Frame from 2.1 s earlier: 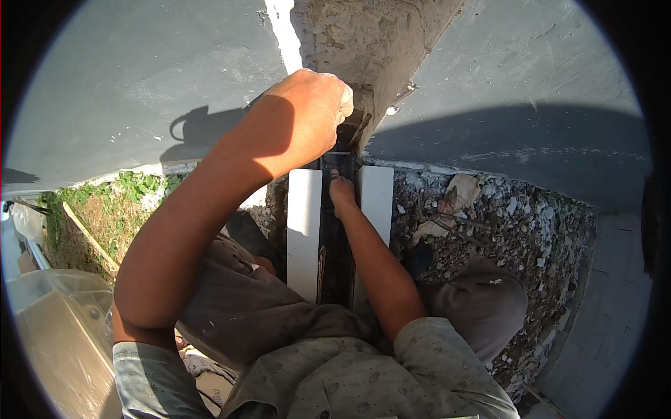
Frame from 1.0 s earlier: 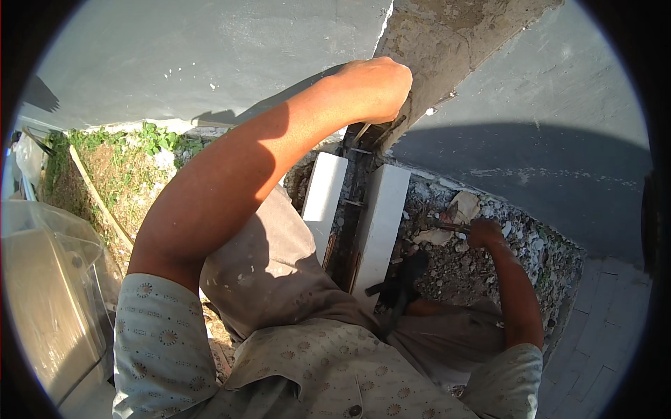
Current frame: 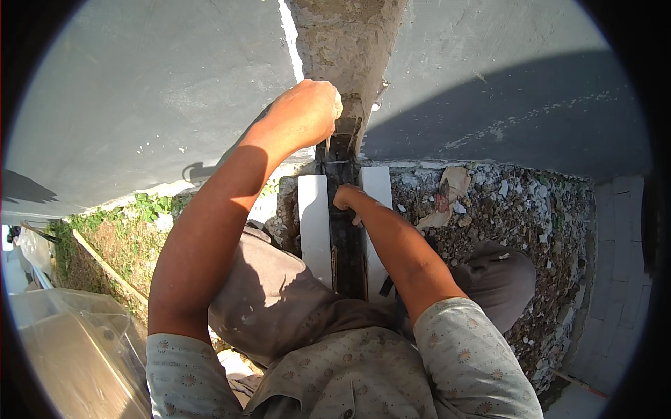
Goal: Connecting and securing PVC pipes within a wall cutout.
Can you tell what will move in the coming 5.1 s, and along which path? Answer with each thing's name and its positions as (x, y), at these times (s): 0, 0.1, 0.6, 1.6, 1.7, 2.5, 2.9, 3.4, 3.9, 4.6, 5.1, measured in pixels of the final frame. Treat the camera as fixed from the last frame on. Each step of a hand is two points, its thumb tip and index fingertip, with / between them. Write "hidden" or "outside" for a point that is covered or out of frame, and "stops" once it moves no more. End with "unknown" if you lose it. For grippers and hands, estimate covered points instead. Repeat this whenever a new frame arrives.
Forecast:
left hand: (326, 112)/(323, 117) (326, 113)/(323, 119) (331, 113)/(326, 120) (332, 114)/(327, 121) (332, 114)/(328, 121) (331, 113)/(326, 121) (334, 113)/(327, 121) (333, 113)/(328, 118) (330, 112)/(330, 115) (339, 114)/(339, 113) (348, 112)/(348, 105)
right hand: (341, 205)/(345, 204) (343, 203)/(346, 199) (343, 198)/(345, 198) (339, 200)/(340, 197) (339, 200)/(340, 197) (337, 206)/(342, 197) (343, 199)/(346, 195) (335, 189)/(336, 182) (333, 196)/(336, 194) (348, 192)/(347, 184) (349, 195)/(349, 176)

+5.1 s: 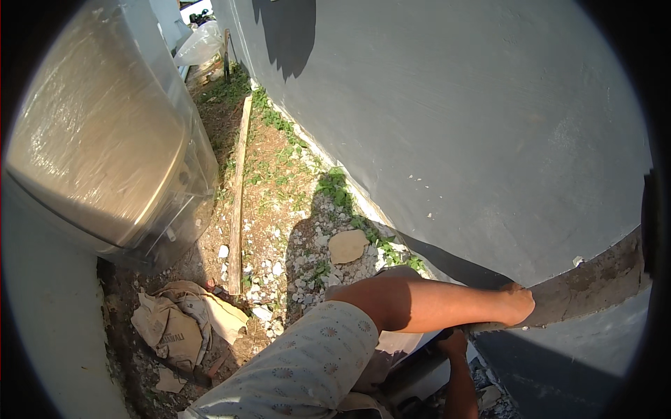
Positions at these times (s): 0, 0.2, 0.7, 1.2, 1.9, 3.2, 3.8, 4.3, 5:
right hand: (439, 342)/(451, 331) (439, 340)/(447, 337) (441, 336)/(432, 338) (446, 336)/(442, 330) (431, 339)/(450, 330) (442, 334)/(433, 335) (441, 340)/(447, 328) (431, 339)/(434, 338) (433, 340)/(436, 342)

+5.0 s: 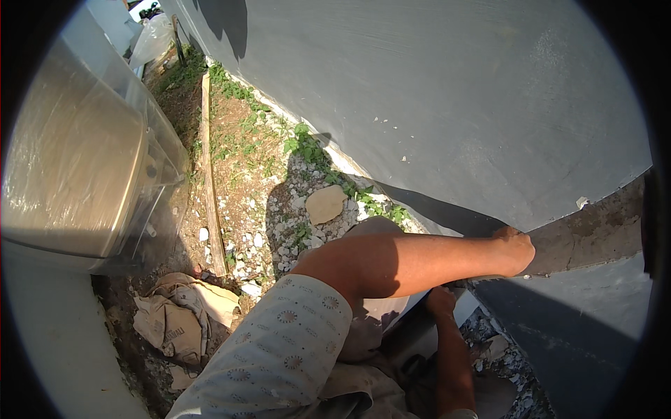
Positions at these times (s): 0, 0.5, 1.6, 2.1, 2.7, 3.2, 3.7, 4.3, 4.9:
left hand: (509, 263)/(511, 258) (511, 261)/(513, 257) (512, 259)/(507, 252) (511, 257)/(507, 252) (512, 257)/(511, 251) (512, 256)/(509, 251) (512, 256)/(507, 250) (513, 255)/(508, 250) (510, 251)/(506, 243)
right hand: (431, 292)/(434, 293) (432, 289)/(432, 296) (428, 290)/(431, 285) (419, 295)/(432, 287) (419, 297)/(433, 290) (415, 294)/(420, 291) (419, 295)/(420, 294) (426, 293)/(426, 292) (428, 291)/(432, 292)

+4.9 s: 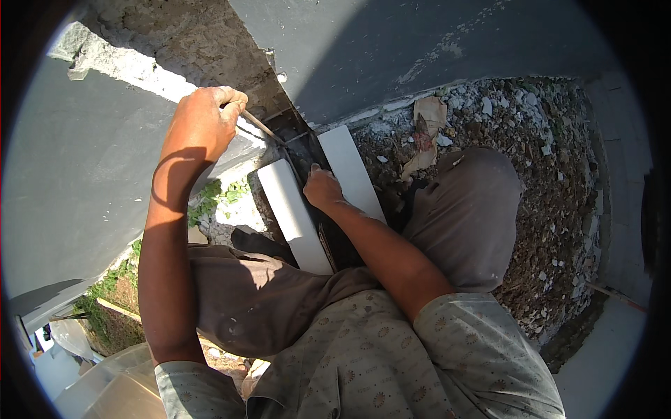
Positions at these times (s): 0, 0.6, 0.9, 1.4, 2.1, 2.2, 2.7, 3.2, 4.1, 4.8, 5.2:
right hand: (309, 179)/(317, 171) (314, 188)/(315, 179) (316, 186)/(318, 181) (312, 183)/(314, 180) (311, 178)/(312, 174) (312, 180)/(313, 177) (300, 174)/(306, 183) (308, 164)/(313, 172) (311, 172)/(312, 174) (301, 180)/(304, 174) (298, 182)/(300, 176)

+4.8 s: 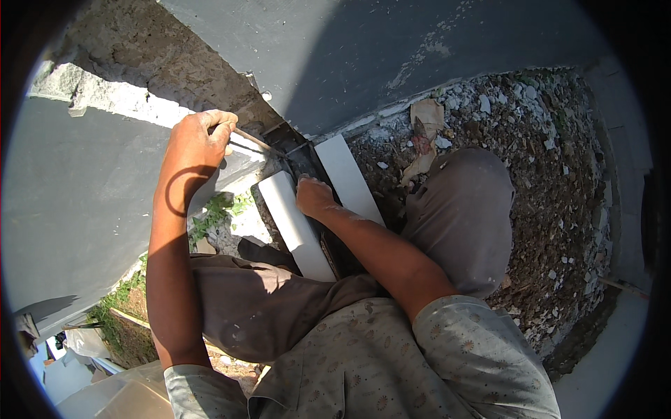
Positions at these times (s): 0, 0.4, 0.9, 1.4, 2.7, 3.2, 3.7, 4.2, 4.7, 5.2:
left hand: (229, 124)/(229, 122) (228, 131)/(227, 118) (229, 132)/(228, 116) (231, 142)/(224, 128) (308, 183)/(320, 174) (307, 183)/(319, 175) (306, 183)/(319, 176) (302, 185)/(320, 174) (308, 188)/(317, 181) (302, 187)/(321, 172)
right hand: (302, 191)/(305, 185) (300, 192)/(302, 186) (307, 184)/(311, 181) (310, 183)/(310, 182) (316, 179)/(321, 178) (313, 182)/(317, 179) (312, 183)/(317, 180) (316, 185)/(321, 184) (314, 184)/(316, 182) (320, 187)/(322, 185)

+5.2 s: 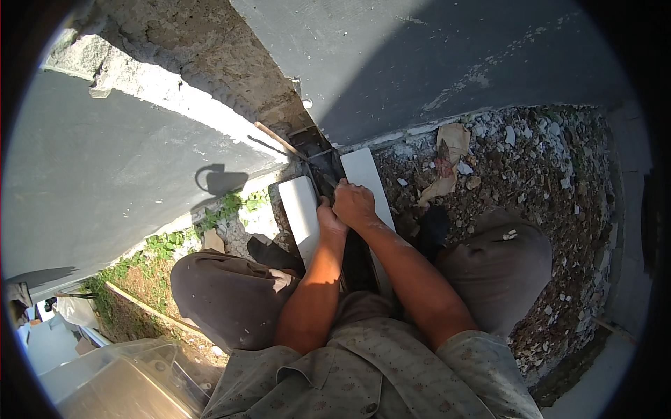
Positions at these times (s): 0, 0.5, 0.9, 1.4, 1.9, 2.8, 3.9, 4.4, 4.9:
left hand: (321, 192)/(342, 181) (322, 190)/(334, 186) (316, 189)/(334, 185) (314, 187)/(334, 176) (317, 190)/(332, 178) (331, 181)/(333, 181) (324, 183)/(328, 191) (338, 200)/(333, 208) (336, 191)/(338, 195)
right hand: (340, 196)/(342, 194) (341, 200)/(343, 201) (338, 205)/(344, 201) (326, 196)/(336, 190) (322, 197)/(335, 188) (353, 184)/(379, 158) (355, 179)/(377, 166) stops

